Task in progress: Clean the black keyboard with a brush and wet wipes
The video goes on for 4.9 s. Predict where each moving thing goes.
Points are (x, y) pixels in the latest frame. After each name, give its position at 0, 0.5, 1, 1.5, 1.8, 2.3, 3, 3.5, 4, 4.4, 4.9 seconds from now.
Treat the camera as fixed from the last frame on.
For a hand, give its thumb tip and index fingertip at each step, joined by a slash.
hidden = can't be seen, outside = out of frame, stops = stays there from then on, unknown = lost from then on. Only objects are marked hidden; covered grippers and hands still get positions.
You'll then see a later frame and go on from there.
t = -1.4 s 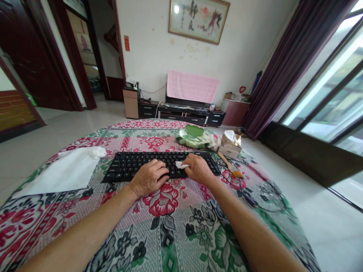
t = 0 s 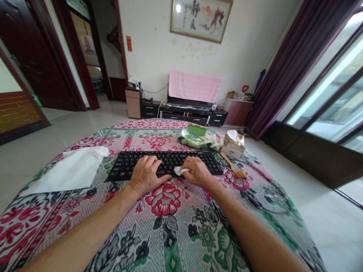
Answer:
small crumpled white wet wipe: (180, 171) (178, 171) (196, 166) (191, 166) (189, 164) (196, 163) (199, 161) (203, 155) (202, 163) (203, 163) (198, 163)
right hand: (186, 171)/(182, 173) (184, 171)/(179, 172) (198, 165)/(198, 169) (195, 166)/(194, 169) (195, 166)/(191, 168) (200, 164)/(199, 167) (203, 162)/(199, 163) (208, 157)/(202, 156) (206, 161)/(205, 165) (205, 161)/(205, 165) (201, 162)/(198, 164)

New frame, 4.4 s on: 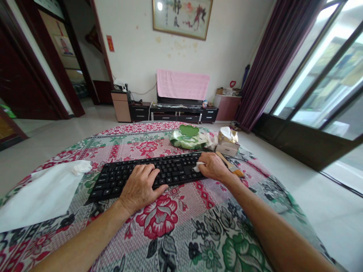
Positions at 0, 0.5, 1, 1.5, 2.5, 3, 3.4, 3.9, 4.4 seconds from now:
small crumpled white wet wipe: (199, 166) (193, 166) (197, 162) (203, 156) (208, 149) (204, 157) (203, 156) (172, 162) (177, 164)
right hand: (201, 163)/(201, 168) (196, 165)/(193, 167) (200, 161)/(196, 163) (207, 157)/(203, 158) (214, 152)/(208, 149) (207, 155)/(201, 154) (207, 155)/(203, 153) (177, 160)/(169, 161) (183, 163)/(176, 164)

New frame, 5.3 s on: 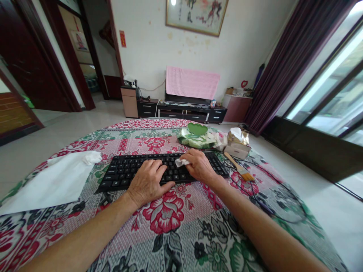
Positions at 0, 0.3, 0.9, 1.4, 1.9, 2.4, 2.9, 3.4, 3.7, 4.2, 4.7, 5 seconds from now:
small crumpled white wet wipe: (181, 162) (184, 165) (177, 171) (175, 177) (177, 182) (201, 171) (161, 164) (146, 162) (151, 164) (148, 156) (149, 155) (135, 151)
left hand: (173, 183)/(166, 170) (174, 183)/(167, 169) (174, 183)/(167, 168) (174, 183)/(165, 168) (166, 183)/(165, 167) (166, 183)/(166, 168) (141, 162)/(146, 159) (135, 161)/(140, 161) (137, 160)/(142, 161) (145, 152)/(147, 154) (145, 154)/(150, 155) (131, 152)/(136, 153)
right hand: (187, 162)/(181, 162) (186, 164)/(183, 166) (180, 170)/(176, 170) (177, 176)/(173, 176) (177, 181)/(171, 181) (204, 168)/(204, 172) (169, 164)/(161, 164) (156, 161)/(152, 162) (158, 162)/(153, 164) (153, 162)/(148, 147) (158, 163)/(159, 158) (159, 163)/(160, 158)

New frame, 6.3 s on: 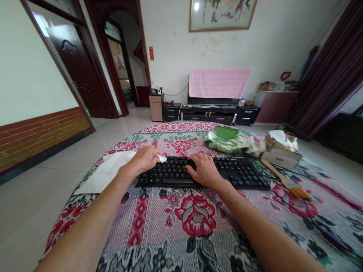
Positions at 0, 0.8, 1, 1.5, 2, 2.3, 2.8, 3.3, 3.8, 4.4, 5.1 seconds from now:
small crumpled white wet wipe: (161, 159) (162, 164) (173, 163) (174, 168) (173, 176) (181, 173) (184, 178) (180, 177) (182, 178) (175, 176) (171, 174)
left hand: (156, 158)/(162, 159) (159, 162)/(165, 164) (167, 161)/(171, 164) (168, 166)/(173, 167) (169, 173)/(174, 176) (174, 171)/(179, 173) (178, 175)/(183, 179) (177, 174)/(180, 178) (178, 176)/(181, 180) (168, 172)/(176, 177) (171, 173)/(174, 171)
right hand: (187, 166)/(188, 160) (187, 166)/(188, 160) (187, 165)/(188, 160) (188, 166)/(188, 160) (191, 164)/(188, 161) (193, 165)/(188, 160) (194, 165)/(188, 160) (198, 165)/(187, 160) stops

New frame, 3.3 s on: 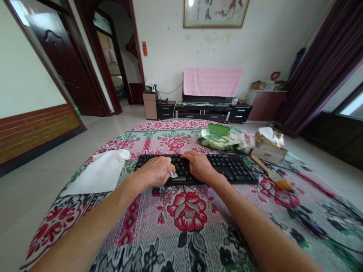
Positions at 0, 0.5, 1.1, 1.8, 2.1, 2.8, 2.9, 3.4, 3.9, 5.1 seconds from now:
small crumpled white wet wipe: (173, 175) (175, 175) (168, 174) (164, 171) (164, 169) (158, 172) (158, 173) (151, 172) (158, 177) (150, 175)
left hand: (169, 171)/(173, 175) (170, 173)/(174, 177) (161, 170)/(168, 175) (163, 171)/(167, 169) (161, 171)/(163, 168) (153, 173)/(160, 173) (153, 173)/(160, 173) (147, 172)/(154, 173) (155, 176)/(162, 178) (148, 176)/(154, 176)

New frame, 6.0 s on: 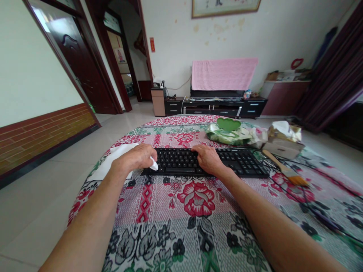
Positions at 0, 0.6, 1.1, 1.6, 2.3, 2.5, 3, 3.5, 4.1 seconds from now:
small crumpled white wet wipe: (154, 165) (172, 162) (153, 163) (151, 168) (155, 152) (157, 150) (171, 150) (157, 147) (153, 151)
left hand: (152, 165)/(156, 164) (167, 161)/(171, 161) (154, 165)/(155, 164) (149, 168)/(150, 166) (154, 153)/(155, 152) (154, 150)/(156, 149) (169, 147)/(172, 148) (154, 146)/(158, 146) (151, 151)/(153, 151)

